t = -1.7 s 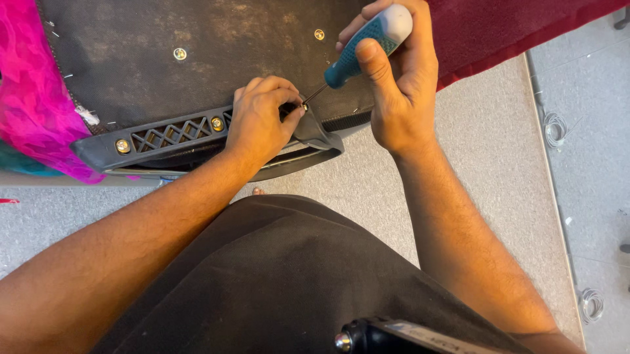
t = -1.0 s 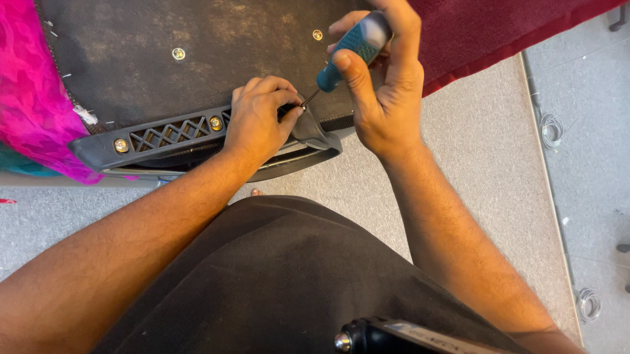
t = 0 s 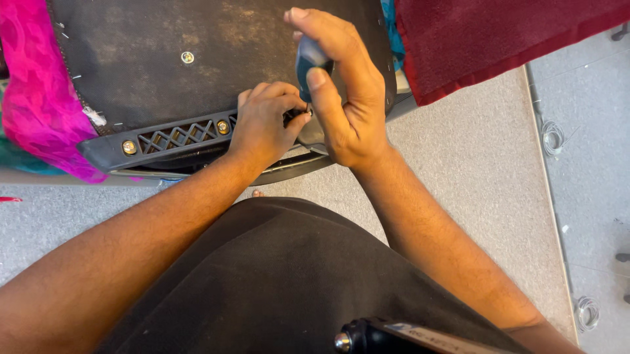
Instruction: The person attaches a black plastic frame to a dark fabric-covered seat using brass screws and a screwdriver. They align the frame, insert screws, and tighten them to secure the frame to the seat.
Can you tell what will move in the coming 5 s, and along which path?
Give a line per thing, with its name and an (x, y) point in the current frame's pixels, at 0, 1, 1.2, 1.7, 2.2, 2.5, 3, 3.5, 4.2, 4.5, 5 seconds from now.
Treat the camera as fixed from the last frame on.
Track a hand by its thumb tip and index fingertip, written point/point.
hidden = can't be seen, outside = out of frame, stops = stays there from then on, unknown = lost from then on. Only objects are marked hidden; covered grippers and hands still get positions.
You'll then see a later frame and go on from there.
teal and grey screwdriver: (311, 65) (328, 55) (324, 58) (322, 61) (331, 56) (331, 58) (334, 55) (330, 64) (327, 62) (328, 63) (323, 59)
right hand: (297, 72)/(304, 33) (309, 53)/(323, 17) (314, 58)/(323, 18) (297, 65)/(307, 29) (304, 56)/(325, 18) (307, 56)/(328, 25) (316, 50)/(330, 17) (343, 58)/(337, 18) (327, 58)/(328, 18) (313, 57)/(329, 23) (307, 62)/(320, 32)

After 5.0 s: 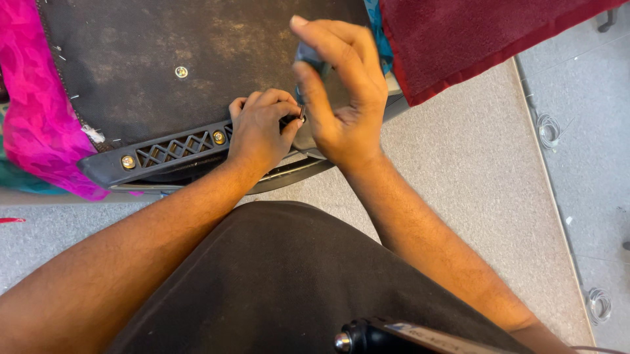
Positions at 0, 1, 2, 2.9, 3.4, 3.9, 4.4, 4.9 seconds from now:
teal and grey screwdriver: (309, 63) (321, 65) (327, 51) (322, 53) (323, 60) (314, 61) (325, 67) (322, 65)
left hand: (301, 125)/(298, 119) (301, 124)/(299, 117) (303, 125)/(298, 119) (303, 125)/(300, 119) (303, 125)/(299, 117) (303, 130)/(299, 114) (307, 140)/(298, 92) (305, 134)/(298, 98)
right hand: (293, 67)/(304, 36) (315, 56)/(323, 18) (316, 57)/(326, 15) (318, 57)/(323, 17) (293, 57)/(311, 18) (317, 58)/(314, 17) (320, 53)/(335, 18) (331, 56)/(326, 18)

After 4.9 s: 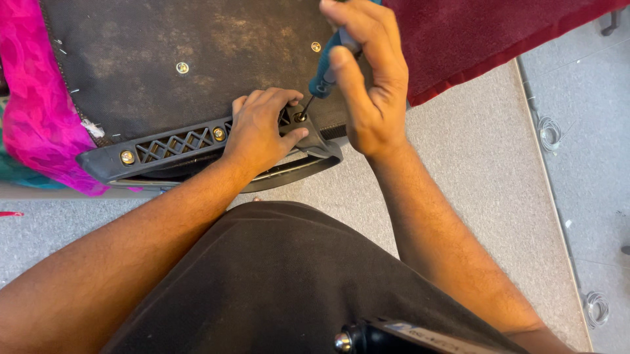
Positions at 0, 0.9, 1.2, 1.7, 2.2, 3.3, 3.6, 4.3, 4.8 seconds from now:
teal and grey screwdriver: (327, 67) (328, 62) (327, 58) (340, 67) (335, 65) (338, 64) (336, 67) (331, 72) (335, 73)
left hand: (307, 135)/(300, 98) (316, 120)/(310, 80) (332, 90)/(328, 65) (329, 95)/(333, 60) (333, 99)/(335, 64) (326, 93)/(333, 70) (325, 100)/(328, 79) (335, 106)/(329, 71) (335, 106)/(329, 77)
right hand: (336, 57)/(332, 20) (305, 56)/(330, 20) (359, 49)/(340, 11) (357, 46)/(343, 13) (350, 43)/(331, 14) (360, 40)/(339, 15) (357, 50)/(335, 23) (350, 48)/(330, 37) (347, 44)/(334, 41)

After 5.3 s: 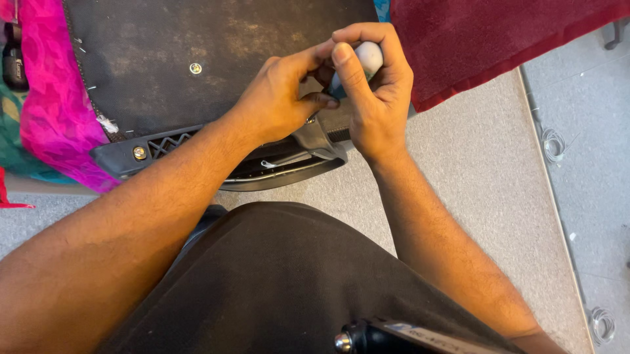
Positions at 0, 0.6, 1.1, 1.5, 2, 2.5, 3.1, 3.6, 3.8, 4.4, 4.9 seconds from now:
teal and grey screwdriver: (346, 75) (345, 76) (348, 71) (333, 63) (337, 69) (330, 63) (314, 64) (329, 64) (335, 66) (344, 64) (353, 66)
left hand: (336, 106)/(342, 53) (341, 117)/(336, 67) (334, 109)/(336, 68) (332, 102)/(331, 58) (336, 110)/(335, 66) (323, 103)/(329, 64) (317, 97)/(320, 71) (309, 162)/(299, 93) (307, 155)/(299, 99) stops
right hand: (344, 51)/(341, 46) (344, 51)/(339, 54) (338, 55)/(337, 50) (345, 53)/(339, 28) (354, 56)/(344, 30) (311, 60)/(329, 26) (290, 70)/(306, 27) (311, 66)/(329, 34) (318, 61)/(341, 31) (322, 70)/(358, 30) (332, 63)/(372, 30)

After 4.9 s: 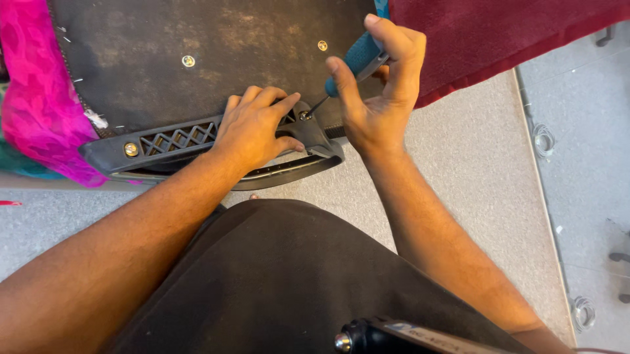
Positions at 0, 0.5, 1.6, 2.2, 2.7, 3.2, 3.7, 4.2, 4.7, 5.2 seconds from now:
teal and grey screwdriver: (354, 65) (358, 74) (308, 56) (225, 58) (210, 59) (252, 54) (252, 48) (246, 50) (231, 55) (233, 57)
brass screw: (223, 130) (223, 130) (223, 130) (223, 130) (223, 130) (228, 123) (232, 117) stops
left hand: (304, 153)/(296, 96) (304, 154)/(296, 97) (344, 64)/(324, 71) (248, 15)/(240, 43) (230, 62)/(217, 32) (250, 135)/(228, 63) (239, 143)/(230, 105) stops
right hand: (332, 62)/(374, 29) (338, 57)/(371, 31) (316, 134)/(322, 102) (292, 143)/(310, 102) (229, 72)/(224, 11) (250, 58)/(259, 2) (242, 60)/(262, 7) (227, 64)/outside (217, 54)/(223, 6) (241, 52)/(233, 6)

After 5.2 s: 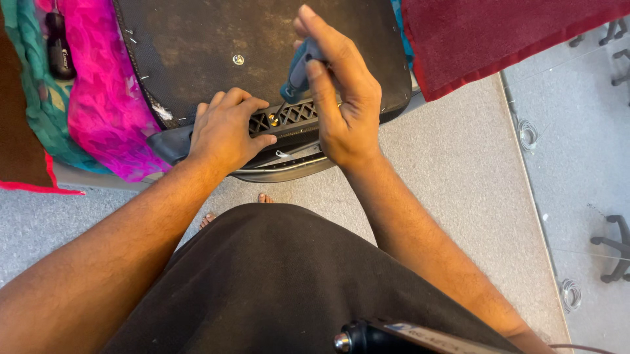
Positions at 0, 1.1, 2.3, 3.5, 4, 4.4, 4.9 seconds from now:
left hand: (274, 143)/(264, 106) (262, 105)/(272, 77) (316, 95)/(305, 57) (312, 85)/(309, 49) (310, 86)/(311, 37) (310, 79)/(312, 36) (312, 79)/(311, 39)
right hand: (308, 66)/(306, 23) (290, 63)/(300, 26) (315, 59)/(307, 31) (317, 47)/(297, 26) (319, 43)/(305, 11) (318, 42)/(305, 7) (309, 59)/(301, 33)

